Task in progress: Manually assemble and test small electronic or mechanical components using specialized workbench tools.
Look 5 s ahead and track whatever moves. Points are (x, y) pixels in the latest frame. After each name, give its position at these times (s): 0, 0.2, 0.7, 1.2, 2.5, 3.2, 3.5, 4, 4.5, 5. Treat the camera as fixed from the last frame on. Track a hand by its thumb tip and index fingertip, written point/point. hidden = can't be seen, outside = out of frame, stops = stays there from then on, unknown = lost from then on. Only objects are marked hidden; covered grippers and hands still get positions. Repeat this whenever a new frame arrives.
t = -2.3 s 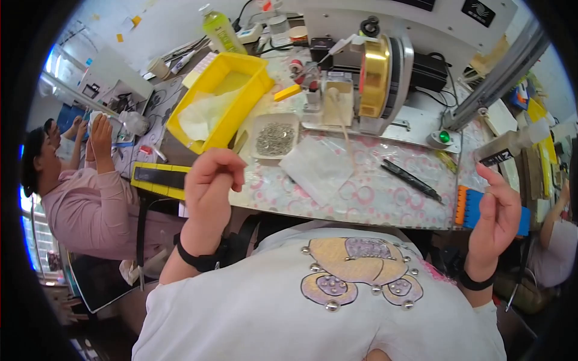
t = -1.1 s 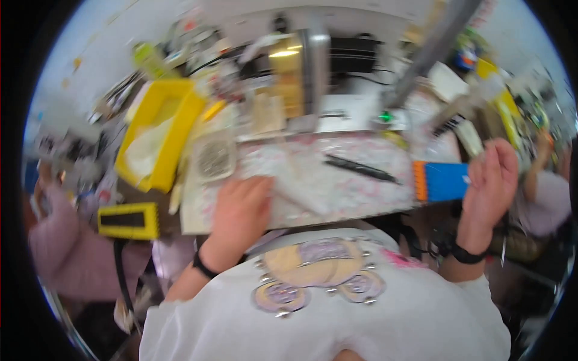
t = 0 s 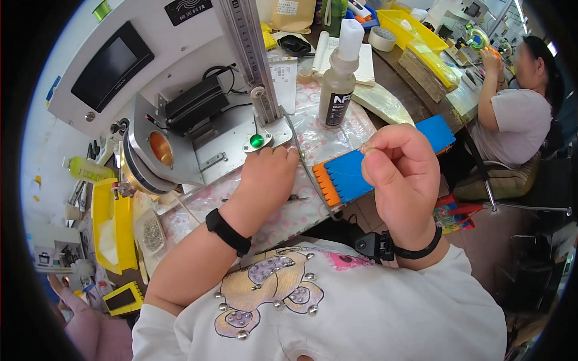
yellow-green lighter: (287, 161) (288, 163) (212, 198) (144, 251) (120, 272) (175, 257) (178, 250) (170, 249) (168, 260) (160, 256)
fishing hook with thin line: (363, 150) (340, 168) (279, 203) (176, 238) (181, 231) (185, 241) (186, 240) (187, 240) (199, 245) (212, 251)
white tissue: (234, 230) (237, 229) (245, 225) stops
left hand: (284, 168)/(287, 160) (275, 168)/(274, 164) (214, 210)/(212, 200) (165, 256)/(157, 241) (111, 278)/(136, 250) (172, 261)/(189, 261) (178, 255)/(192, 260) (160, 258)/(191, 255) (179, 250)/(167, 234) (181, 240)/(171, 231)
right hand: (367, 159)/(371, 149) (346, 174)/(349, 165) (287, 207)/(286, 199) (190, 235)/(179, 234) (189, 239)/(186, 236) (200, 247)/(183, 249) (199, 244)/(185, 245) (201, 243)/(185, 245) (211, 248)/(193, 246) (227, 256)/(196, 247)

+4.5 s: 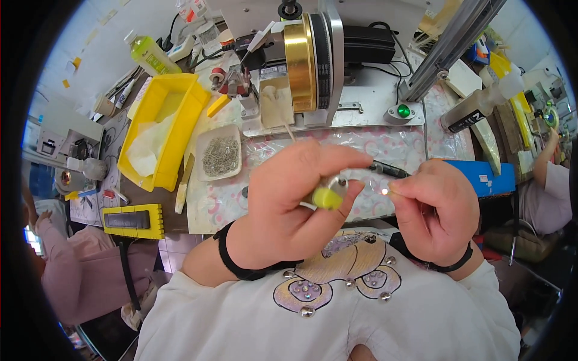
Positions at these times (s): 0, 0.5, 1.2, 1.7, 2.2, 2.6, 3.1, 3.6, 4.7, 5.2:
yellow-green lighter: (329, 196) (311, 191) (366, 220) (281, 178) (247, 164) (371, 164) (313, 133) (234, 142) (387, 136) (385, 136)
fishing hook with thin line: (386, 190) (407, 202) (398, 191) (404, 182) (403, 172) (416, 168) (414, 163) (414, 162) (418, 137) (415, 142)
left hand: (344, 187)/(356, 160) (340, 176)/(348, 158) (362, 193)/(381, 176) (303, 198)/(289, 140) (272, 159)/(255, 130) (388, 186)/(388, 169) (332, 154)/(330, 162) (257, 143)/(251, 117) (410, 144)/(409, 140) (405, 147)/(402, 143)
right hand: (391, 198)/(394, 189) (405, 213)/(413, 192) (403, 198)/(404, 185) (411, 188)/(415, 181) (412, 179)/(416, 173) (425, 174)/(428, 166) (421, 171)/(426, 163) (418, 169)/(422, 163) (431, 142)/(428, 139) (422, 152)/(423, 150)

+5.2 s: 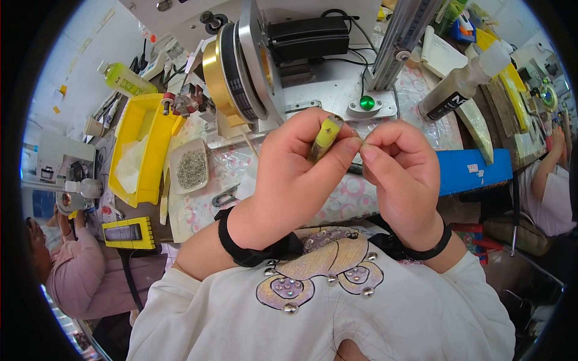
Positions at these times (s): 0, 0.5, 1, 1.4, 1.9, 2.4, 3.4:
yellow-green lighter: (325, 138) (317, 152) (277, 183) (297, 175) (297, 182) (250, 174) hidden
fishing hook with thin line: (361, 142) (357, 157) (368, 161) (354, 184) (341, 188) (383, 155) (418, 150)
left hand: (350, 148)/(347, 143) (348, 169)/(343, 166) (309, 200)/(300, 193) (323, 195)/(329, 158) (321, 193)/(318, 158) (258, 181)/(259, 165) (333, 168)/(337, 163)
right hand: (370, 153)/(372, 150) (363, 166)/(370, 162) (373, 171)/(376, 169) (364, 196)/(363, 191) (356, 199)/(356, 191) (387, 161)/(388, 156) (424, 153)/(424, 146)

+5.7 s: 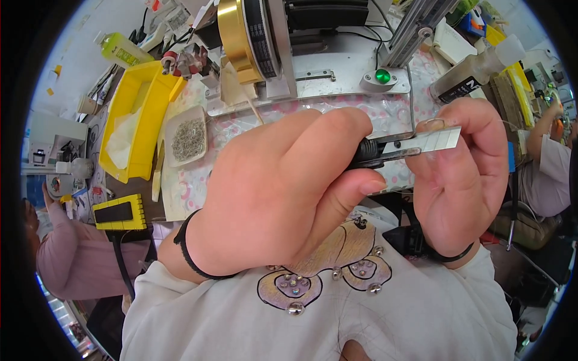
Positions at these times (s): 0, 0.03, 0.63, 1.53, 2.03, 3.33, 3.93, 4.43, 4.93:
black utility knife: (384, 149) (383, 150) (386, 134) (383, 137) (381, 143) (380, 134) (372, 117) (341, 131) (346, 88)
fishing hook with thin line: (433, 124) (433, 124) (437, 109) (455, 109) (449, 120) (436, 107) (432, 121) (418, 127) (403, 135)
left hand: (368, 182)/(349, 128) (367, 181)/(349, 128) (347, 159)/(340, 118) (348, 160)/(343, 121) (347, 171)/(339, 129) (340, 164)/(334, 127) (343, 155)/(333, 120) (343, 187)/(331, 136) (352, 132)/(349, 123)
right hand: (449, 140)/(441, 112) (449, 139)/(441, 112) (445, 115)/(431, 104) (452, 124)/(430, 111) (439, 130)/(433, 113) (433, 120)/(429, 111) (433, 124)/(431, 115) (420, 128)/(419, 124) (375, 156)/(377, 122)

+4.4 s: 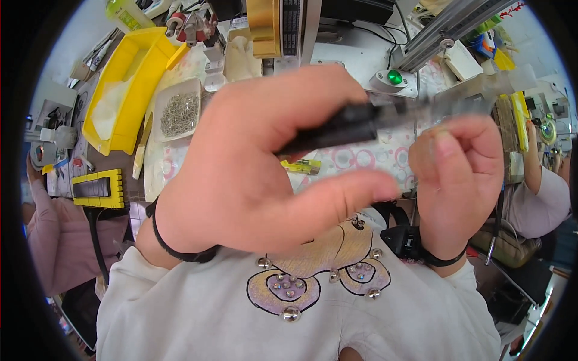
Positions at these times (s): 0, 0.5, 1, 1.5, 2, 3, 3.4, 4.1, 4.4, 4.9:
black utility knife: (366, 122) (373, 79) (414, 114) (421, 115) (418, 115) (412, 111) (415, 104) (408, 132) (406, 136) (410, 140)
fishing hook with thin line: (440, 132) (428, 137) (414, 143) (422, 140) (409, 146) (411, 149) (410, 151) hidden hidden hidden
left hand: (365, 182)/(358, 125) (379, 124)/(378, 114) (377, 145)/(384, 140) (368, 145)/(382, 137) (373, 152)/(381, 144) (372, 161)/(383, 148) (374, 162)/(385, 146) (368, 146)/(381, 126) (358, 151)/(381, 119) (358, 158)/(376, 127)
right hand: (442, 133)/(441, 129) (395, 154)/(402, 120) (414, 156)/(411, 148) (425, 149)/(409, 142) (413, 154)/(409, 143) (408, 158)/(415, 145) (408, 159)/(414, 148) (410, 158)/(411, 142) (409, 152)/(409, 135) (399, 157)/(408, 144)

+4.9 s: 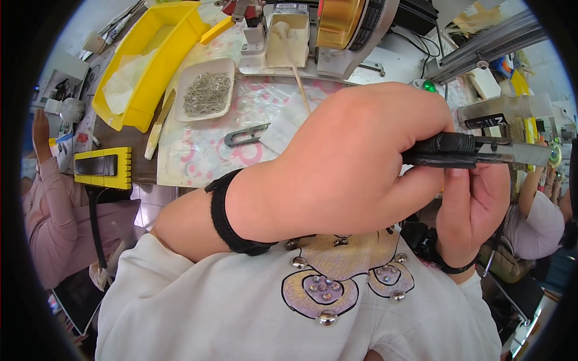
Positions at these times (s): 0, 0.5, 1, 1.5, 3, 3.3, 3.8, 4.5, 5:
yellow-green lighter: hidden hidden (331, 161) (331, 161) (331, 161) (331, 161) (331, 161) (331, 161) (350, 169)
black utility knife: (461, 151) (361, 117) (150, 63) (219, 80) (418, 215) (370, 160) (293, 128) (316, 133) (316, 133)
fishing hook with thin line: hidden (400, 126) (237, 42) (324, 93) (445, 233) (424, 196) (459, 173) (478, 171) (484, 183)
left hand: (412, 161)/(433, 135) (376, 130)/(379, 121) (230, 46)/(238, 47) (307, 102)/(302, 85) (411, 223)/(417, 226) (368, 188)/(370, 170) (277, 140)/(285, 113) (322, 158)/(331, 131) (326, 172)/(332, 164)
right hand: (442, 164)/(451, 154) (447, 159)/(456, 129) (481, 77)/(497, 64) (557, 162)/(551, 155) (457, 247)/(458, 240) (437, 207)/(438, 204) (467, 179)/(467, 187) (479, 192)/(481, 189) (480, 203)/(483, 201)

